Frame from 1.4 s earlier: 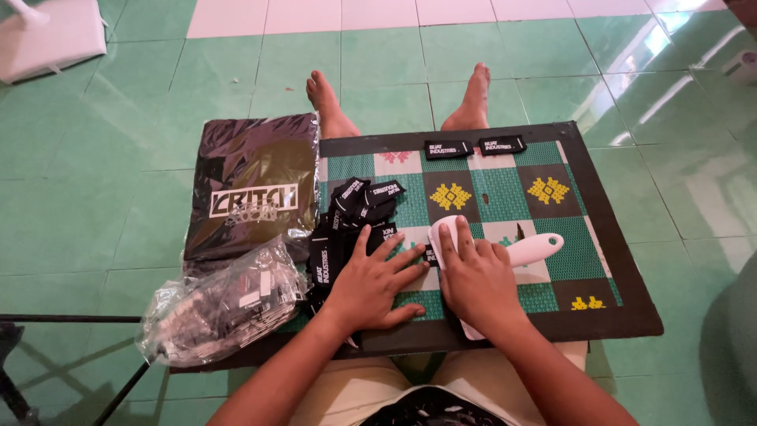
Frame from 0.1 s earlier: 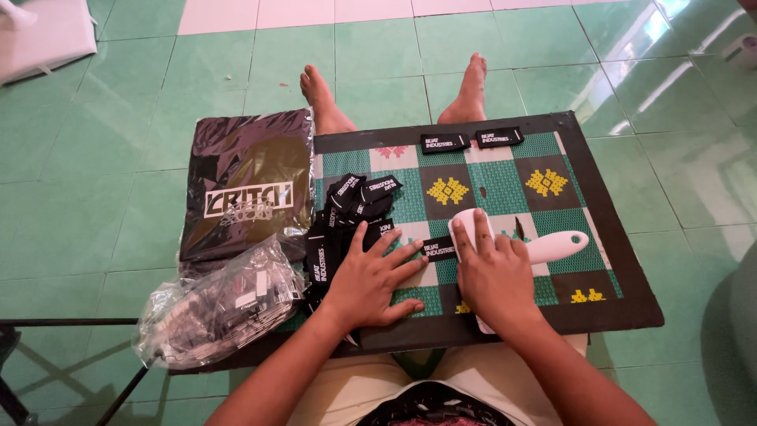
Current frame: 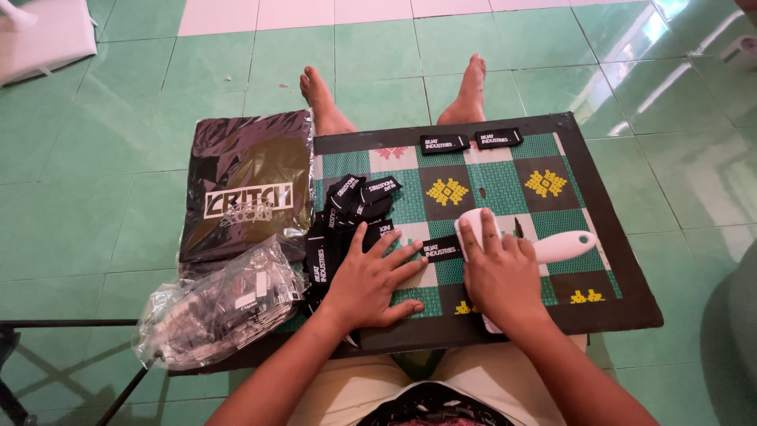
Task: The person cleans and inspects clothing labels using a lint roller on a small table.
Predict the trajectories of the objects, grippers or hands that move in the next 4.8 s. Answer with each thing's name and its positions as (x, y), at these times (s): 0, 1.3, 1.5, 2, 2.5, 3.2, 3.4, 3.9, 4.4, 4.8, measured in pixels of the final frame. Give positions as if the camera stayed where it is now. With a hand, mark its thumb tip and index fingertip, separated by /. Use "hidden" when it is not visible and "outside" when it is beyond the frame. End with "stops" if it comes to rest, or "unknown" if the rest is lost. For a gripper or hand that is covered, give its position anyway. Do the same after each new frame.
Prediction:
white lint roller: (505, 264) (478, 260) (487, 259) (509, 255) (501, 259) (477, 263) (479, 262) (495, 260) (528, 253) (494, 259)
right hand: (471, 260)/(462, 222) (448, 260)/(440, 221) (454, 258)/(444, 221) (476, 251)/(467, 217) (469, 257)/(463, 218) (449, 256)/(431, 225) (452, 255)/(434, 226) (465, 253)/(451, 222) (496, 246)/(491, 211) (462, 258)/(454, 221)

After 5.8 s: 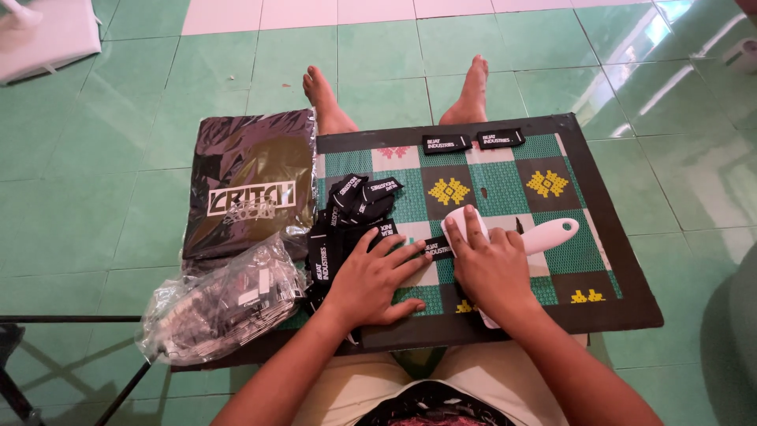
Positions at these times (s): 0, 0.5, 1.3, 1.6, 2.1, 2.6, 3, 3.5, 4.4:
white lint roller: (491, 259) (508, 256) (483, 265) (480, 267) (490, 263) (510, 253) (533, 255) (486, 268) (509, 271)
right hand: (463, 251)/(448, 221) (476, 248)/(464, 218) (450, 260)/(442, 225) (450, 260)/(439, 226) (460, 259)/(444, 227) (479, 251)/(464, 219) (500, 245)/(498, 209) (449, 256)/(452, 218) (474, 257)/(475, 222)

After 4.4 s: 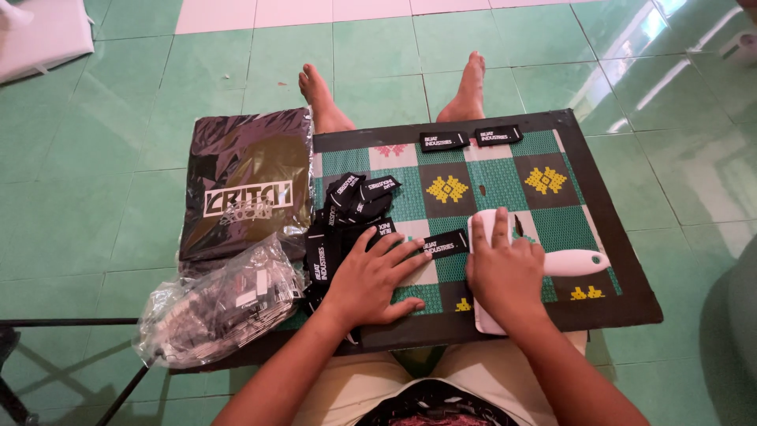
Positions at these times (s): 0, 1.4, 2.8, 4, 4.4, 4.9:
white lint roller: (510, 269) (496, 272) (529, 225) stops
left hand: (426, 306)/(430, 255) (429, 305)/(429, 254) (426, 307)/(430, 254) (428, 305)/(429, 256) (428, 305)/(428, 256) (421, 293)/(410, 251)
right hand: (474, 256)/(475, 220) (463, 253)/(456, 222) (498, 224)/(485, 189) (442, 252)/(443, 238) (440, 247)/(443, 235) (444, 238)/(448, 231)

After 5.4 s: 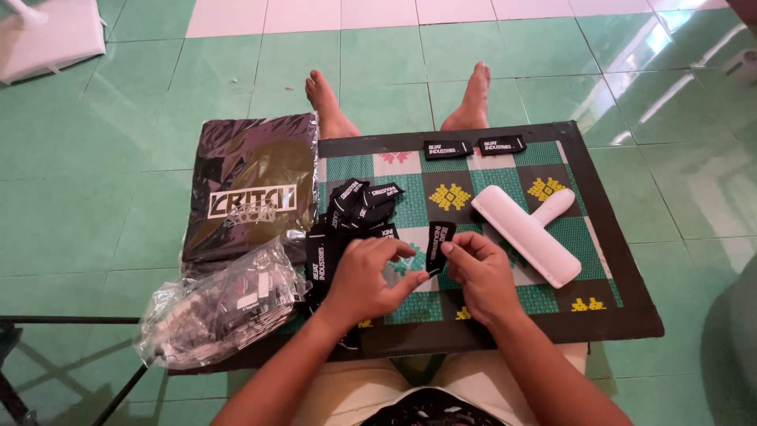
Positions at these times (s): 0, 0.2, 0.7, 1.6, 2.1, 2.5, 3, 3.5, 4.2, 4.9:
white lint roller: (532, 231) (532, 231) (532, 231) (532, 231) (532, 231) (532, 231) (532, 231) (532, 231) (533, 235) (467, 267)
black clothing label: (439, 247) (435, 250) (434, 261) (438, 251) (434, 251) (435, 252) (436, 252) (436, 251) (439, 251) (421, 255)
left hand: (428, 275)/(415, 255) (426, 273)/(420, 264) (414, 271)/(411, 275) (414, 284)/(415, 264) (418, 292)/(414, 267) (419, 296)/(413, 267) (411, 303)/(412, 267) (410, 308)/(412, 268) (413, 308)/(415, 266) (412, 322)/(415, 267)
right hand: (445, 245)/(448, 245) (440, 250)/(444, 250) (447, 254)/(447, 251) (454, 244)/(456, 243) (455, 245)/(456, 243) (455, 245)/(456, 241) (453, 247)/(461, 239) (457, 250)/(455, 238) (504, 241)/(503, 199) (435, 271)/(435, 229)

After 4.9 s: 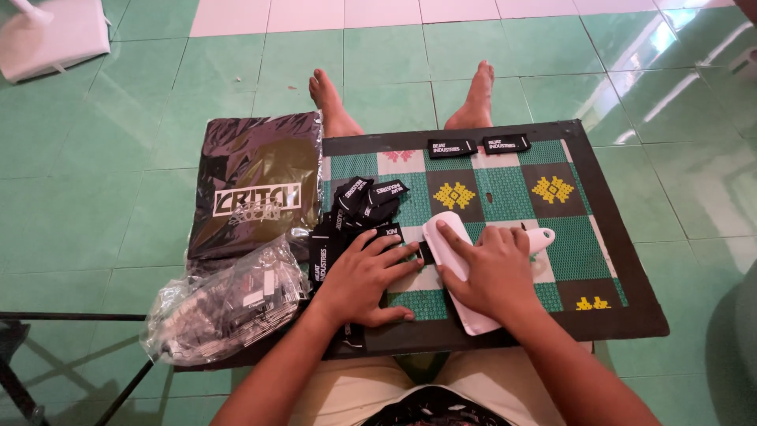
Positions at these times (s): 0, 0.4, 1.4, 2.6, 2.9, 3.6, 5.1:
white lint roller: (472, 265) (471, 266) (482, 266) (516, 262) (523, 259) (466, 267) (493, 262)
black clothing label: (426, 253) (426, 253) (432, 252) (443, 249) (443, 251) (421, 255) (437, 250)
right hand: (440, 269)/(440, 227) (435, 275)/(430, 226) (452, 271)/(446, 226) (483, 266)/(479, 222) (490, 259)/(492, 215) (435, 273)/(425, 229) (463, 271)/(456, 223)

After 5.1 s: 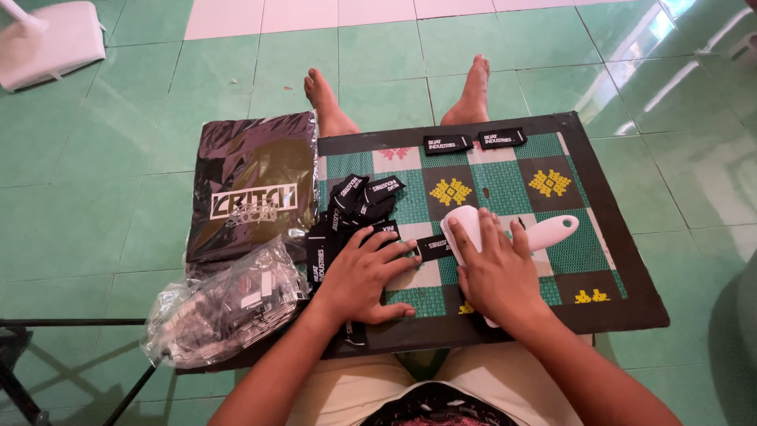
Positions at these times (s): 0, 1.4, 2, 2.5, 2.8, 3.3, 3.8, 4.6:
white lint roller: (491, 258) (466, 261) (495, 255) (529, 251) (498, 252) (470, 263) (471, 262) (484, 261)
right hand: (461, 268)/(453, 220) (434, 261)/(422, 220) (470, 255)/(453, 215) (498, 249)/(500, 203) (464, 250)/(459, 209) (436, 260)/(422, 226) (440, 258)/(424, 224) (455, 257)/(438, 224)

